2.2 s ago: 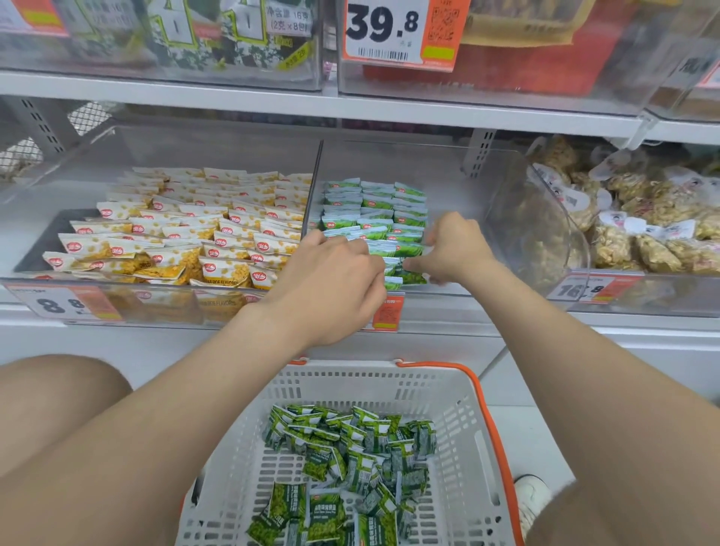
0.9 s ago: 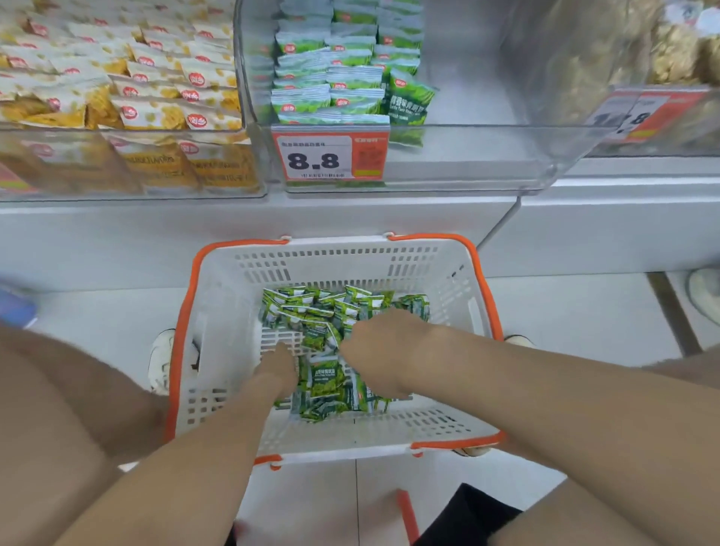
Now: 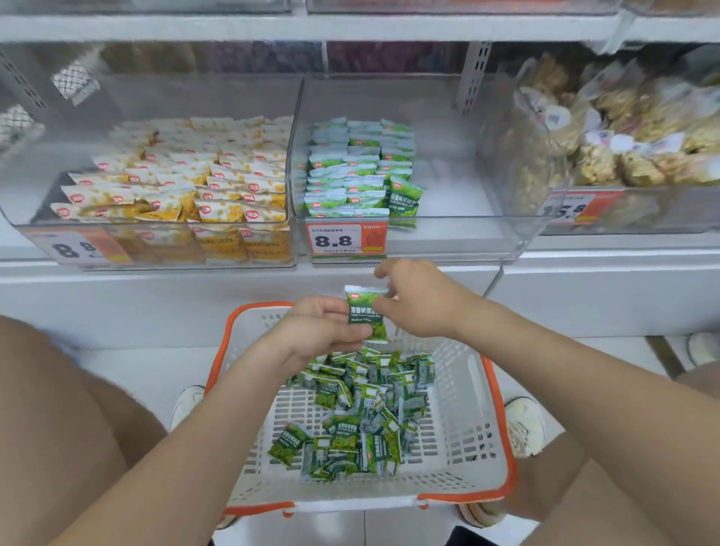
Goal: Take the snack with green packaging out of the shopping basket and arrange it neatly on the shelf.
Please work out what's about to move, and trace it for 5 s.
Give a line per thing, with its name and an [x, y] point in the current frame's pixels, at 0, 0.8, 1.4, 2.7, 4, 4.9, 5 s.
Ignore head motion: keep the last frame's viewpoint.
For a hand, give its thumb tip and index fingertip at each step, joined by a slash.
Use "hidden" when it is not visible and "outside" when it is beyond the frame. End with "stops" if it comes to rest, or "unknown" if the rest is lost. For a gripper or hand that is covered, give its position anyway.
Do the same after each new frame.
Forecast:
green pea snack packet: [366, 312] [412, 190] [400, 200] stops
green pea snack packet: [289, 444] [289, 444] [289, 444] hidden [380, 311] [401, 208] [398, 204]
left hand: [369, 337]/[357, 314] [350, 252]/[362, 201] [345, 248]/[354, 206] [285, 434]/[304, 408] [376, 328]/[370, 290] [365, 238]/[367, 214] [365, 235]/[366, 212]
right hand: [374, 299]/[381, 282] [417, 190]/[428, 165] [393, 205]/[418, 175] [376, 381]/[374, 390] [381, 315]/[388, 291] [408, 205]/[406, 184] [405, 203]/[403, 186]

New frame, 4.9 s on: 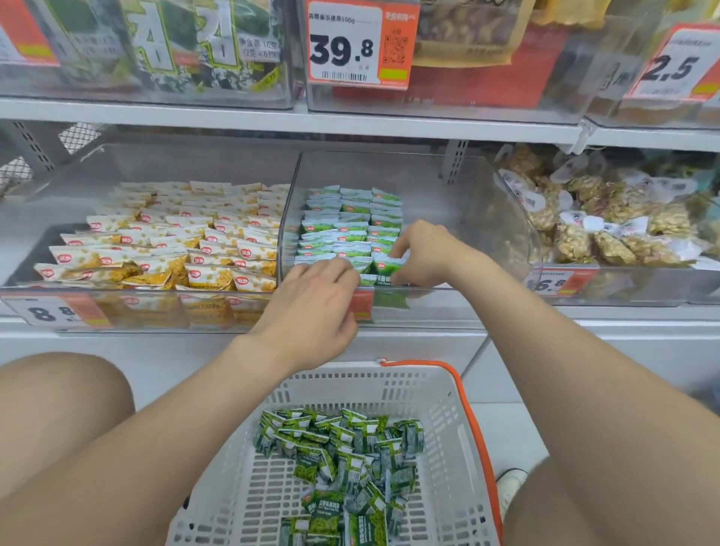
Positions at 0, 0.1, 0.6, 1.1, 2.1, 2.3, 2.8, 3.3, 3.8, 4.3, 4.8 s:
green pea snack packet: [389, 279] [386, 275] [391, 301] stops
green pea snack packet: hidden hidden hidden hidden hidden hidden [332, 440] [369, 385] [410, 247] [388, 274] [388, 270]
left hand: [353, 311]/[356, 287] [354, 308]/[355, 284] [351, 294]/[344, 287] [314, 476]/[303, 479] [340, 512]/[326, 500] [338, 511]/[329, 491] [324, 452]/[324, 427] [355, 396]/[357, 374] [342, 322]/[351, 276] [338, 337]/[349, 280] [339, 340]/[347, 281]
right hand: [397, 277]/[395, 256] [393, 275]/[392, 257] [409, 243]/[402, 247] [378, 446]/[384, 452] [359, 454]/[361, 457] [364, 458]/[365, 460] [384, 411]/[373, 416] [378, 384]/[381, 371] [418, 240]/[414, 220] [392, 299]/[397, 284] [379, 286]/[406, 271]

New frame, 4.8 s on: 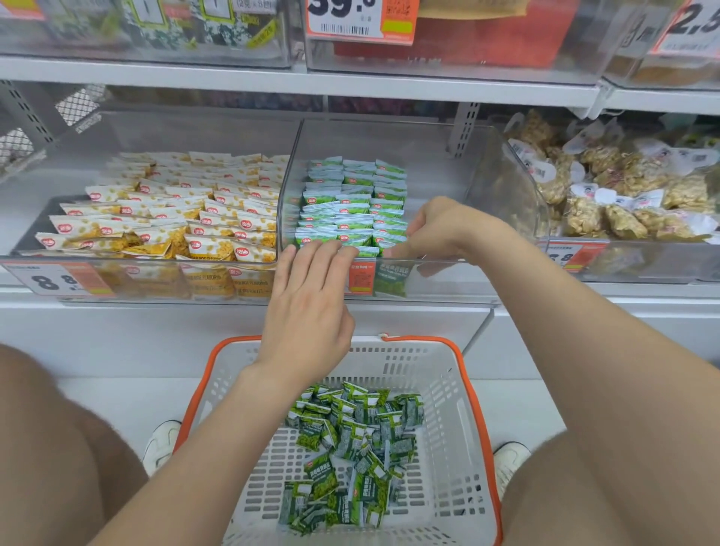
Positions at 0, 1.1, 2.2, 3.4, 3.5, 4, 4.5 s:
green pea snack packet: hidden hidden [385, 310] [391, 272] stops
left hand: [339, 312]/[348, 253] [308, 520]/[311, 509] [375, 336]/[366, 326] [340, 251]/[355, 245] [343, 255]/[355, 245] [360, 243]/[357, 232] [360, 228]/[354, 216]
right hand: [381, 258]/[408, 243] [378, 438]/[374, 445] [384, 318]/[400, 306] [394, 277]/[398, 238] [391, 280]/[397, 247] [371, 251]/[401, 248] [368, 200]/[383, 209]

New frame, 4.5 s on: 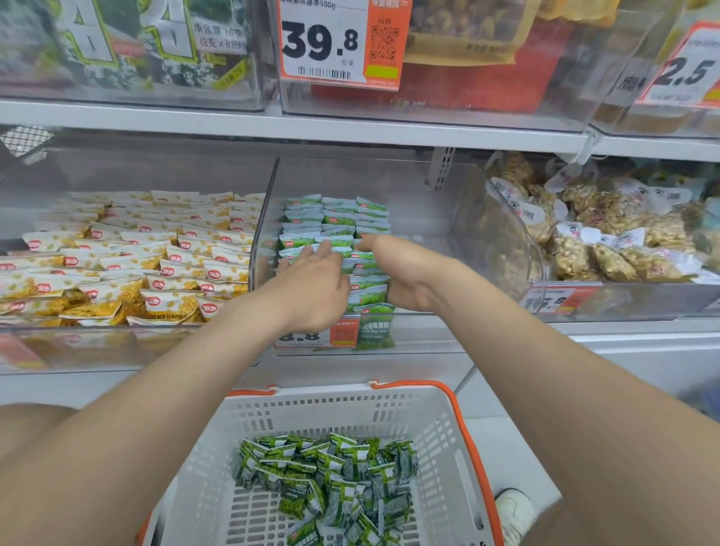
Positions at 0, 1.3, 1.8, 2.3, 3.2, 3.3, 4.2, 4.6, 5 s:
green pea snack packet: hidden hidden hidden [277, 463] [368, 302] [377, 278] [403, 221] stops
left hand: [344, 275]/[336, 259] [249, 478]/[260, 447] [248, 474]/[257, 467] [281, 458]/[274, 451] [347, 322]/[348, 337] [357, 296]/[356, 302] [366, 275]/[355, 241] [362, 262]/[348, 253] [342, 282]/[346, 281]
right hand: [351, 245]/[367, 250] [357, 456]/[350, 454] [349, 452]/[343, 454] [359, 448]/[350, 447] [364, 302]/[367, 310] [374, 273]/[390, 305] [413, 224]/[418, 219] [409, 226]/[409, 233] [392, 236]/[378, 232]

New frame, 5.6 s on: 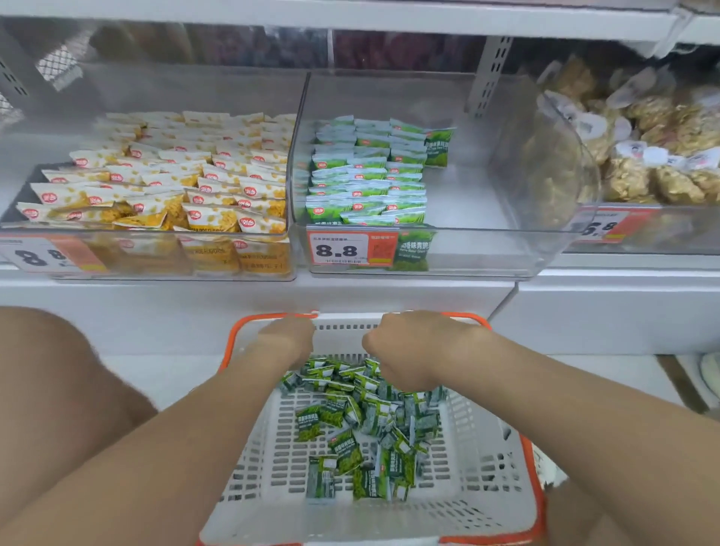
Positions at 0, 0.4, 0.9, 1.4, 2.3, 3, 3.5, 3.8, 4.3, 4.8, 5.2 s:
green pea snack packet: hidden hidden hidden [376, 350] [414, 156] [440, 159] stops
left hand: [289, 346]/[297, 345] [282, 373]/[285, 366] [290, 375]/[293, 365] [357, 323]/[376, 335] [396, 166]/[389, 156] [396, 193]/[392, 196] [394, 179]/[379, 202] [394, 191]/[380, 199] [311, 343]/[311, 355] [298, 392]/[291, 364] [291, 387]/[297, 385]
right hand: [392, 350]/[392, 356] [369, 354]/[365, 359] [372, 351]/[365, 349] [396, 395]/[375, 318] [413, 158]/[411, 159] [443, 152]/[468, 124] [446, 171]/[437, 153] [454, 151]/[436, 142] [391, 346]/[393, 350] [368, 340]/[366, 341] [372, 344]/[364, 342]

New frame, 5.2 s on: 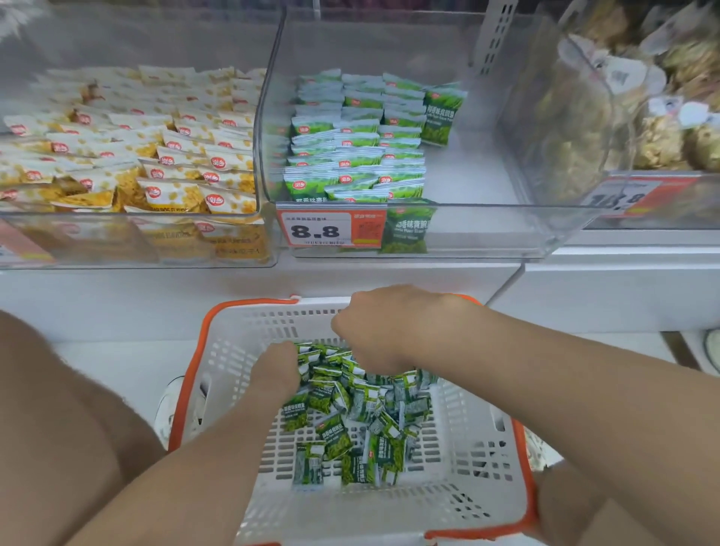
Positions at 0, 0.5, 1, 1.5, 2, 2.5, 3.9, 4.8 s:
green pea snack packet: hidden hidden [325, 357] [408, 271] [430, 150] [451, 119] [433, 119] [433, 119]
left hand: [283, 372]/[289, 370] [298, 386]/[292, 383] [306, 340]/[306, 358] [369, 293]/[392, 293] [409, 179]/[400, 190] [398, 140]/[400, 144] [372, 325]/[334, 329] [310, 388]/[321, 386]
right hand: [364, 335]/[355, 333] [383, 351]/[378, 356] [380, 329]/[362, 326] [401, 291]/[425, 273] [418, 139]/[426, 162] [459, 121]/[476, 112] [417, 286]/[438, 299] [384, 355]/[379, 357]

